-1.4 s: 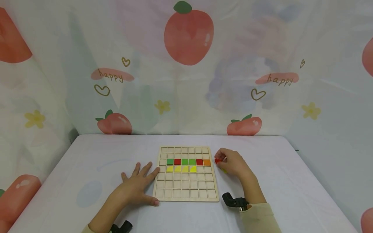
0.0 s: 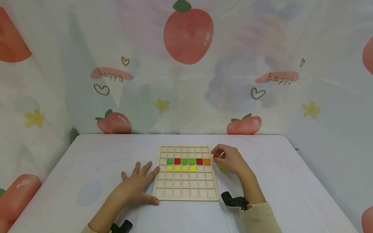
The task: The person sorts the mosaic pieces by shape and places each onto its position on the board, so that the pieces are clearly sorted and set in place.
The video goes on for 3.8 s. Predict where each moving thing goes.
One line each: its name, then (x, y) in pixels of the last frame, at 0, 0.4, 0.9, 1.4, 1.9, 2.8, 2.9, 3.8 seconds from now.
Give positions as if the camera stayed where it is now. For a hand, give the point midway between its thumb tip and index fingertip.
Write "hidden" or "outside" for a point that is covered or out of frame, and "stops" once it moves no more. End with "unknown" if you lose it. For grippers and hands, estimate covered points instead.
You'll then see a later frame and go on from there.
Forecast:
red quarter-circle mosaic piece: (216, 156) (214, 156) (211, 156) (207, 158) (202, 161) (199, 168) stops
right hand: (219, 155) (218, 156) (215, 157) (211, 159) (207, 162) (205, 164) (205, 165) (207, 167)

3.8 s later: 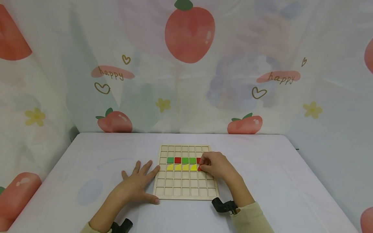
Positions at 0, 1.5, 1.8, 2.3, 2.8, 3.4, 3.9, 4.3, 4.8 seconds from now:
right hand: (207, 166) (217, 158) (221, 156) (226, 154) (230, 154) (230, 157) (230, 163) (229, 165) (227, 166)

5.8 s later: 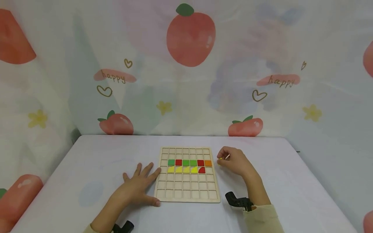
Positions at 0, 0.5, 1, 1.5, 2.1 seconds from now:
yellow mosaic piece: (217, 163) (212, 162) (206, 165) (208, 171) (208, 171)
right hand: (224, 160) (219, 160) (213, 163) (214, 166) (213, 168)

